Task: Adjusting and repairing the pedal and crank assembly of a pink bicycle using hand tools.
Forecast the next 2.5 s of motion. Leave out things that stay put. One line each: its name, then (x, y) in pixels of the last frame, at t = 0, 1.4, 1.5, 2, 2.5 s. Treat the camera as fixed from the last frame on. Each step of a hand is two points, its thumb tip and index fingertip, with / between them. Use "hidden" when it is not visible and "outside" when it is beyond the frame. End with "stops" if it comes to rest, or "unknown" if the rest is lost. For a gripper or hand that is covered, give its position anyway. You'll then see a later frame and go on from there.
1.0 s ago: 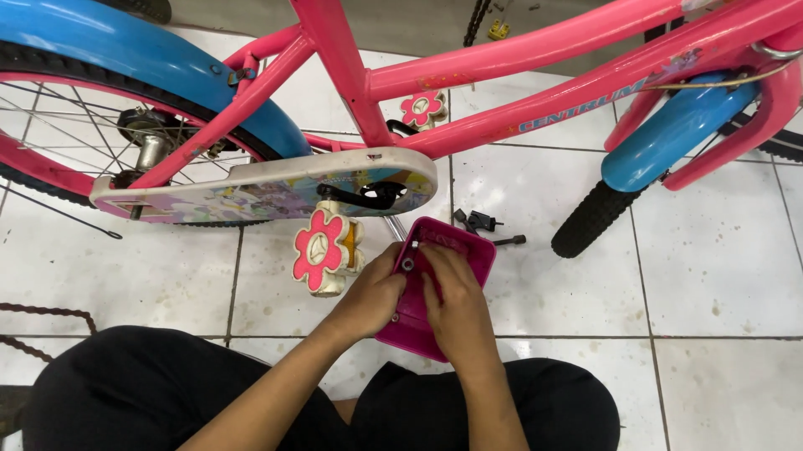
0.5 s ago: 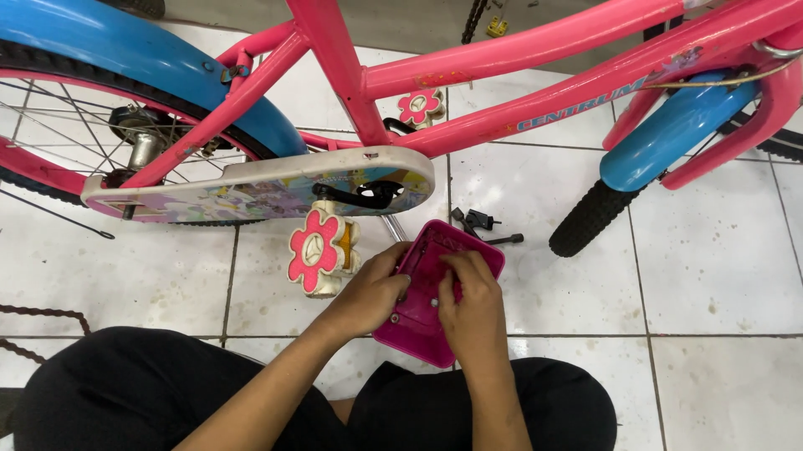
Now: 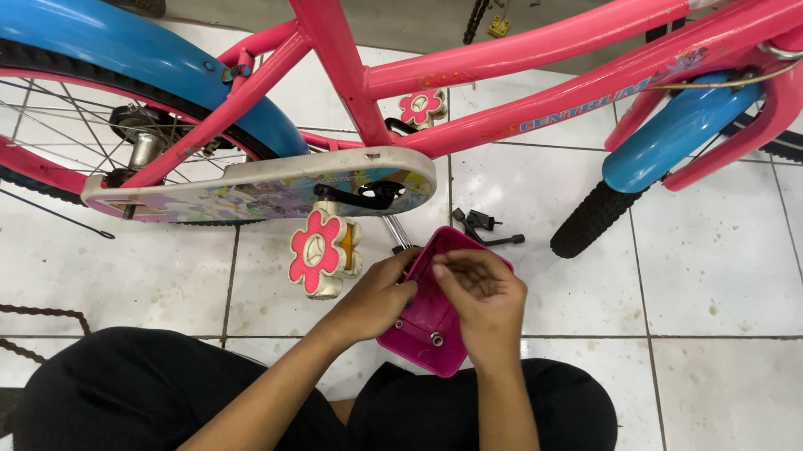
magenta plastic parts tray: (442, 302) (489, 297) (534, 302) (593, 314) (579, 313)
left hand: (415, 293)/(433, 258) (471, 293)/(485, 265) (513, 310)/(512, 259) (558, 313)/(565, 296) (550, 309)/(555, 287)
right hand: (436, 271)/(445, 255) (529, 302)/(514, 289) (572, 308)/(556, 292) (609, 327)/(612, 310) (602, 327)/(617, 309)

